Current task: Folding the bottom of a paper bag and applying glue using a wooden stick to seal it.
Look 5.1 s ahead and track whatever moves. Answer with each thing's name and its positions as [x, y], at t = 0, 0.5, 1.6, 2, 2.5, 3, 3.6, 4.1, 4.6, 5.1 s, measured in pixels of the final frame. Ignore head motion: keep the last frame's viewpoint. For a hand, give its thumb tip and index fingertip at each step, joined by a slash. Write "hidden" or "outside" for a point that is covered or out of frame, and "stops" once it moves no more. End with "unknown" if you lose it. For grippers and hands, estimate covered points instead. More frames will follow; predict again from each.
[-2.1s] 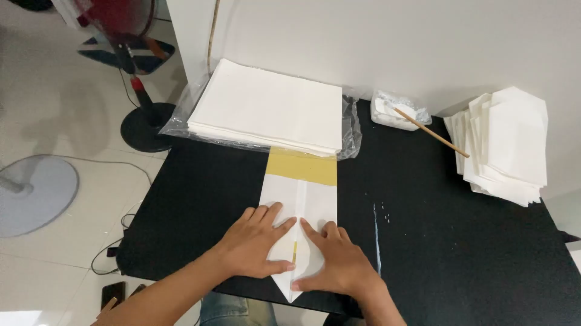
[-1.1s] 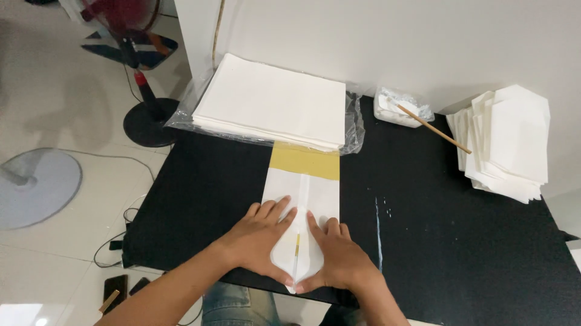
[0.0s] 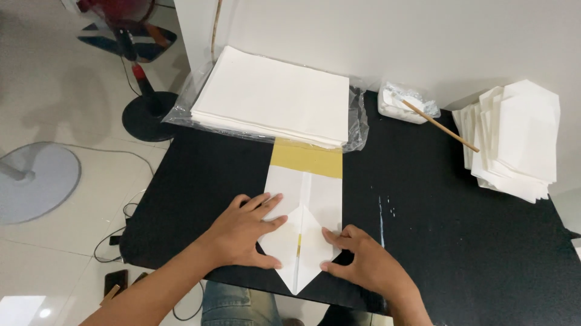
left hand: [280, 266]/[285, 218] [289, 287]/[293, 210] [291, 228]/[282, 215] [285, 220]/[284, 211] [283, 221]/[288, 221] [283, 230]/[286, 231] [278, 245]/[291, 234] [278, 255]/[292, 234] [285, 248]/[295, 228] [293, 242]/[293, 225]
right hand: [322, 264]/[323, 231] [303, 279]/[315, 218] [314, 234]/[318, 221] [316, 232]/[317, 220] [316, 233]/[312, 225] [315, 237]/[313, 230] [306, 235]/[316, 236] [300, 245]/[310, 229] [307, 247]/[306, 227] [422, 133]/[418, 142]

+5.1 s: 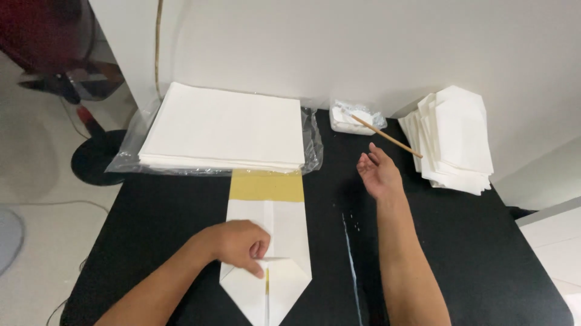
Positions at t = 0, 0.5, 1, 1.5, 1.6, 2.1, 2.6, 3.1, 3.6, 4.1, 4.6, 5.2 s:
white paper bag with yellow band: [268, 245] [266, 224] [267, 228] [267, 241] [267, 240] [267, 237] [267, 240] [268, 238] [267, 237] [268, 239] [269, 239] [268, 244]
wooden glue brush: [384, 135] [391, 128] [425, 112] [355, 146] [344, 154] [310, 175] [373, 134] [399, 117] [389, 119] [440, 110] [448, 104] [457, 100]
white paper sheet: [229, 125] [229, 125] [229, 125] [229, 125] [229, 125] [229, 125] [229, 125] [229, 125] [229, 125] [229, 125] [229, 125] [297, 135]
left hand: [259, 278]/[258, 259] [259, 252]/[254, 246] [254, 266]/[245, 260] [255, 257]/[247, 257] [254, 256]/[245, 257] [250, 256]/[246, 259] [250, 254]/[244, 257] [250, 254]/[243, 255] [251, 254]/[241, 256] [250, 256]/[243, 256] [260, 249]/[251, 251] [283, 171]/[269, 141]
right hand: [371, 146]/[370, 154] [392, 128]/[391, 127] [438, 108]/[427, 110] [359, 144]/[353, 148] [346, 155]/[342, 158] [316, 180]/[309, 189] [394, 125]/[389, 125] [401, 115]/[399, 116] [392, 121]/[388, 119] [446, 106]/[441, 109] [469, 101]/[458, 105] [485, 102]/[470, 106]

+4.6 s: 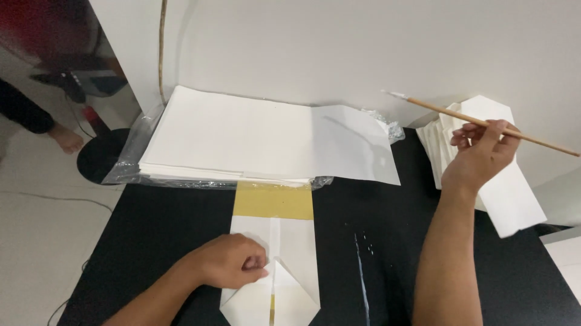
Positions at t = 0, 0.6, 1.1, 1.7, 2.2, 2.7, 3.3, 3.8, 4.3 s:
wooden glue brush: [479, 123] [490, 120] [489, 122] [485, 123] [454, 125] [406, 174] [332, 219] [323, 222] [322, 229]
white paper sheet: [318, 143] [306, 147] [264, 149] [244, 145] [238, 149] [226, 149] stops
left hand: [263, 273]/[253, 274] [290, 185]/[275, 152] [233, 178]/[233, 152] [216, 177]/[212, 147] [234, 183]/[226, 166] [251, 285]/[245, 281] [248, 285]/[243, 283] stops
right hand: [503, 121]/[489, 124] [524, 124]/[505, 126] [522, 125]/[503, 128] [514, 123]/[497, 127] [492, 119]/[476, 124] [412, 169]/[402, 168] [332, 224]/[324, 235] [323, 229]/[315, 234] [313, 240]/[307, 239]

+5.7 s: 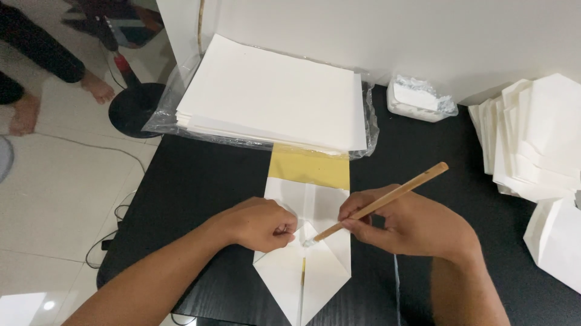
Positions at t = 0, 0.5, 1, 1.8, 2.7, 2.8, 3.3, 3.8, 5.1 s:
wooden glue brush: [376, 206] [391, 194] [386, 193] [393, 192] [383, 198] [377, 194] [448, 221] [409, 262] [394, 274]
left hand: [289, 238]/[281, 240] [290, 238]/[283, 241] [289, 236]/[288, 240] [290, 238]/[280, 241] [291, 238]/[281, 240] [290, 238]/[281, 239] [286, 243]/[280, 240] [278, 237]/[283, 241] [277, 265]/[274, 244]
right hand: [344, 227]/[337, 228] [357, 214]/[349, 210] [357, 214]/[346, 212] [358, 214]/[352, 214] [352, 223]/[343, 225] [348, 217]/[341, 218] [392, 222]/[385, 225] [382, 256]/[375, 254] [369, 271]/[365, 268]

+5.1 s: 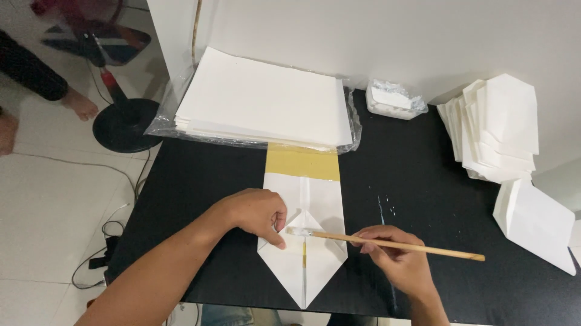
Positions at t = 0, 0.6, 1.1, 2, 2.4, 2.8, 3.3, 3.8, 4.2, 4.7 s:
wooden glue brush: [386, 244] [389, 243] [390, 247] [411, 248] [425, 245] [411, 240] [414, 243] [413, 240] [423, 243] [411, 244]
right hand: [365, 244]/[361, 243] [366, 243]/[361, 240] [364, 246]/[359, 240] [381, 245]/[375, 240] [386, 240]/[379, 241] [372, 240]/[368, 243] [373, 243]/[371, 245] [377, 238]/[369, 236] [386, 238]/[380, 242] [376, 239]/[369, 243]

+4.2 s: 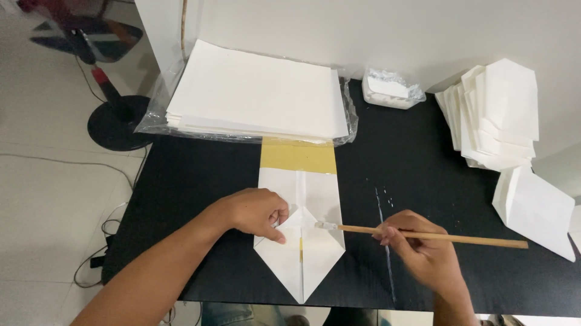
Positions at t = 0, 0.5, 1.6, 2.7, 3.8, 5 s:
wooden glue brush: [420, 235] [408, 236] [392, 230] [408, 232] [409, 227] [400, 231]
right hand: [383, 231]/[377, 235] [372, 232]/[366, 237] [355, 229]/[351, 231] [370, 225]/[362, 229] [371, 219]/[364, 222] [363, 227]/[359, 227]

